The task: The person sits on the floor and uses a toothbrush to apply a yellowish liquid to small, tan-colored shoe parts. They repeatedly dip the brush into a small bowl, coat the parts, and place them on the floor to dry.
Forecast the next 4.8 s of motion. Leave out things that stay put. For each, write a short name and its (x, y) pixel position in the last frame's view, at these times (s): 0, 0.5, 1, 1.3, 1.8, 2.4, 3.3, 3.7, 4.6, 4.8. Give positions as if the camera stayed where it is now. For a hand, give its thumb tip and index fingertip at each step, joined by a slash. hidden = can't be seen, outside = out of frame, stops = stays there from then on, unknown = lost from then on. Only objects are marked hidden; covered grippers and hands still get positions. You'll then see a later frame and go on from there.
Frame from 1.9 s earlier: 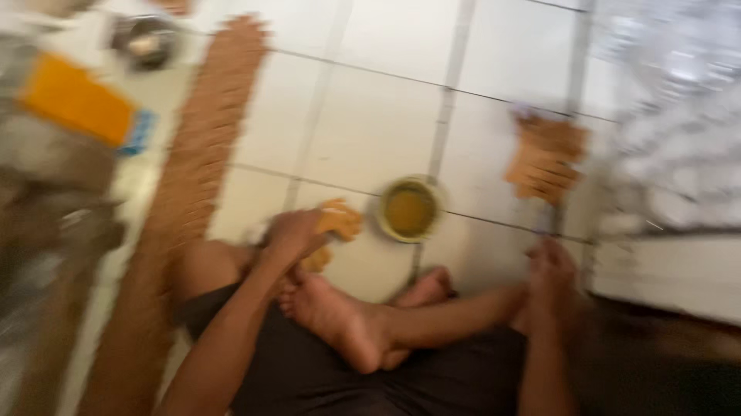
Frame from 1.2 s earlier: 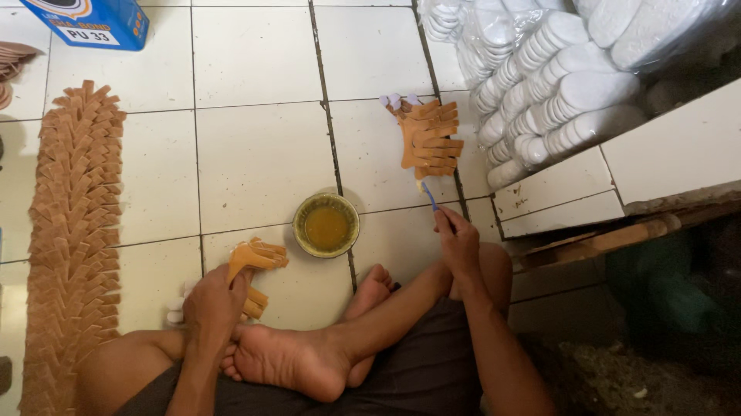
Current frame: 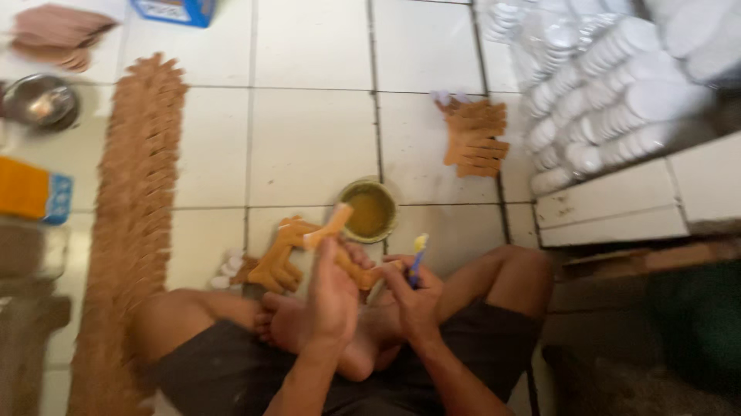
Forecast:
blue toothbrush: (417, 263) (418, 258) (417, 253) (431, 255) (440, 259) (382, 219) (395, 248) (393, 225) (414, 258) (420, 225)
pair of tan sandal uppers: (342, 252) (341, 259) (339, 265) (346, 266) (346, 266) (284, 277) (341, 303) (343, 311) (342, 297) (338, 296)
left hand: (323, 240)/(344, 243) (306, 235)/(323, 228) (301, 234)/(311, 221) (311, 237)/(326, 227) (321, 245)/(329, 233) (256, 251)/(260, 235) (342, 269)/(347, 246) (342, 277)/(349, 253) (340, 262)/(340, 232) (331, 257)/(332, 230)
right hand: (388, 267)/(387, 259) (393, 268)/(396, 249) (390, 265)/(389, 256) (403, 267)/(405, 262) (409, 270)/(409, 263) (386, 222)/(384, 215) (410, 262)/(403, 243) (418, 247)/(412, 230) (424, 266)/(416, 250) (429, 246)/(421, 227)

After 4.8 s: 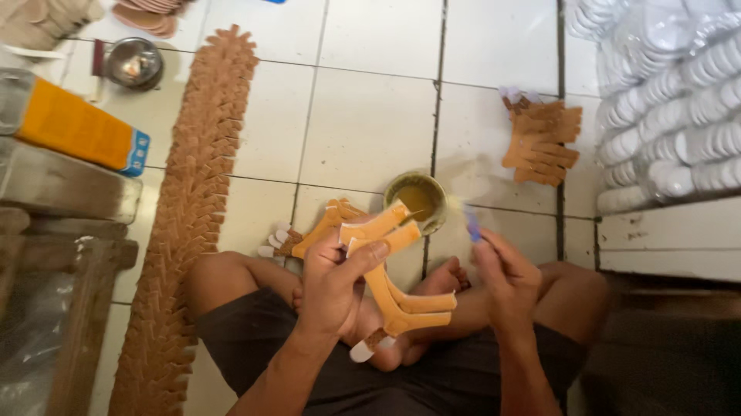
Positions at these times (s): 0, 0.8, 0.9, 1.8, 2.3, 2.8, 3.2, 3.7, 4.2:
blue toothbrush: (472, 226) (564, 230) (567, 236) (443, 246) (416, 267) (420, 269) (430, 267) (424, 210) (547, 231)
pair of tan sandal uppers: (380, 285) (346, 256) (344, 254) (352, 253) (359, 252) (353, 238) (355, 242) (323, 247) (340, 241)
left hand: (379, 245)/(382, 218) (387, 282)/(388, 262) (383, 278)/(386, 259) (392, 263)/(390, 247) (388, 259)/(386, 236) (381, 247)/(386, 228) (381, 251)/(387, 234) (351, 258)/(353, 235) (370, 255)/(372, 233)
right hand: (478, 250)/(473, 229) (541, 251)/(522, 239) (530, 250)/(516, 238) (419, 269)/(418, 264) (396, 273)/(402, 275) (394, 287)/(414, 257) (410, 285)/(424, 265) (430, 217)/(431, 213) (552, 251)/(553, 237)

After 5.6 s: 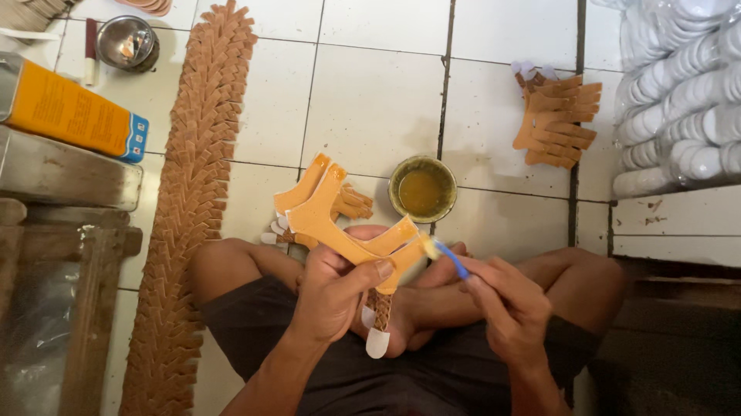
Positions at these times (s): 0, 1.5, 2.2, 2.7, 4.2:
blue toothbrush: (455, 262) (516, 222) (571, 206) (546, 197) (553, 195)
pair of tan sandal uppers: (345, 243) (482, 175) (478, 116) (485, 90) (475, 94)
pair of tan sandal uppers: (347, 205) (347, 205) hidden hidden (328, 219)
left hand: (382, 264)/(389, 232) (458, 219)/(464, 198) (448, 147)/(451, 138) (469, 113)/(466, 101) (336, 220)/(323, 214)
right hand: (475, 275)/(468, 255) (535, 235)/(534, 216) (577, 217)/(568, 213) (549, 212)/(542, 205) (557, 205)/(550, 201)

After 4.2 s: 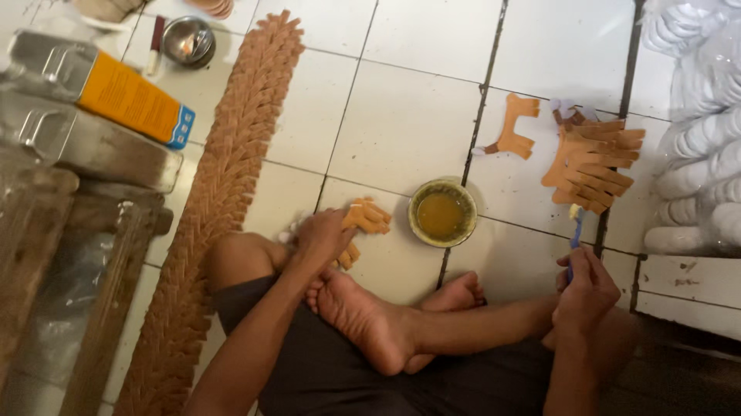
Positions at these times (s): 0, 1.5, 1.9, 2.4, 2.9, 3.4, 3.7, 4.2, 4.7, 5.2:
blue toothbrush: (575, 239) (451, 248) (460, 221) (519, 276) (465, 281) (471, 283) (467, 285) (500, 263) (599, 259) (484, 283)
pair of tan sandal uppers: (345, 228) (375, 243) (346, 253) (392, 323) (392, 336) (396, 315) (396, 314) (392, 314) (377, 291) (390, 266)
left hand: (352, 230)/(341, 223) (355, 224)/(370, 222) (347, 246)/(353, 232) (398, 286)/(409, 257) (400, 299)/(415, 261) (402, 287)/(409, 241) (405, 284)/(411, 236) (405, 285)/(414, 239) (390, 262)/(395, 219) (392, 236)/(389, 197)
right hand: (578, 250)/(572, 244) (444, 254)/(440, 245) (467, 234)/(469, 229) (531, 297)/(532, 281) (477, 290)/(476, 271) (485, 305)/(483, 287) (478, 300)/(476, 282) (506, 286)/(510, 266) (588, 284)/(584, 272) (457, 301)/(463, 277)

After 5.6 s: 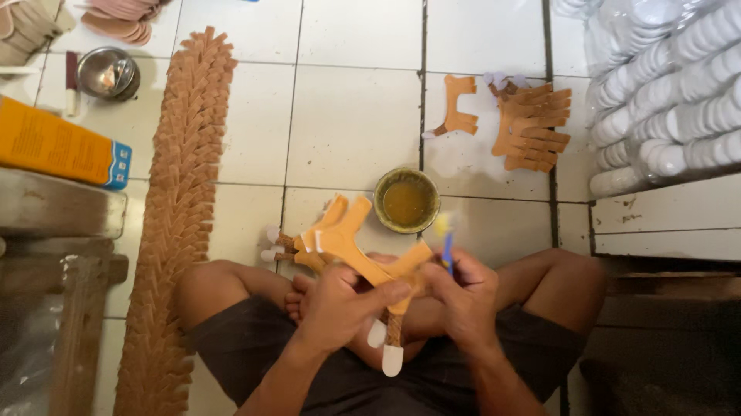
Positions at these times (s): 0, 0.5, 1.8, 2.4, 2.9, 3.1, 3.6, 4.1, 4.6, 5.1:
blue toothbrush: (447, 248) (450, 254) (441, 274) (640, 243) (549, 209) (543, 203) (531, 195) (526, 193) stops
pair of tan sandal uppers: (362, 261) (336, 255) (329, 257) (328, 245) (396, 155) (436, 128) (454, 110) (452, 112) (452, 113) (452, 119)
left hand: (399, 285)/(403, 264) (382, 284)/(387, 258) (381, 276)/(384, 241) (376, 270)/(382, 241) (410, 187)/(402, 165) (442, 150)/(433, 140) (454, 131)/(451, 123) (449, 135)/(443, 121) (448, 136)/(441, 118) (387, 140)/(378, 117)
right hand: (437, 267)/(432, 250) (459, 274)/(450, 256) (458, 282)/(451, 264) (608, 256)/(599, 245) (554, 219)/(546, 213) (549, 213)/(541, 207) (538, 204)/(525, 197) (535, 201)/(521, 195) (533, 201)/(517, 195) (531, 201)/(515, 202)

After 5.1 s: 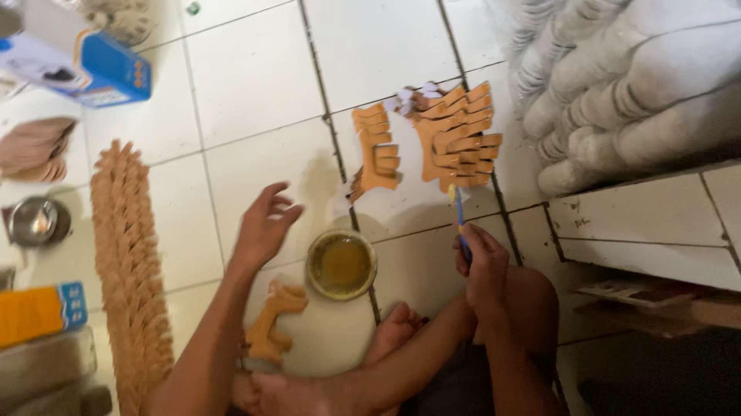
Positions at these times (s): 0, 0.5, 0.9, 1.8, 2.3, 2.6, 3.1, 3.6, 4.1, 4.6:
blue toothbrush: (461, 220) (461, 223) (467, 229) (365, 315) (346, 278) (341, 333) (342, 336) (330, 360) (339, 368) (325, 389)
pair of tan sandal uppers: (266, 320) (270, 317) (216, 329) (271, 378) (204, 415) (229, 404) outside outside outside outside
left hand: (300, 211)/(286, 188) (277, 313)/(271, 313) (245, 316)/(237, 310) (267, 352)/(275, 340) (209, 376)/(221, 365) (215, 381)/(229, 369) outside/(297, 396) outside/(306, 406) outside/(304, 410) outside/(267, 412)
right hand: (471, 227)/(459, 230) (468, 230)/(459, 226) (472, 239)/(460, 235) (346, 338)/(348, 330) (348, 282)/(347, 267) (333, 354)/(328, 336) (334, 361)/(328, 364) (309, 397)/(320, 389) (316, 393)/(322, 385) (347, 403)/(329, 383)

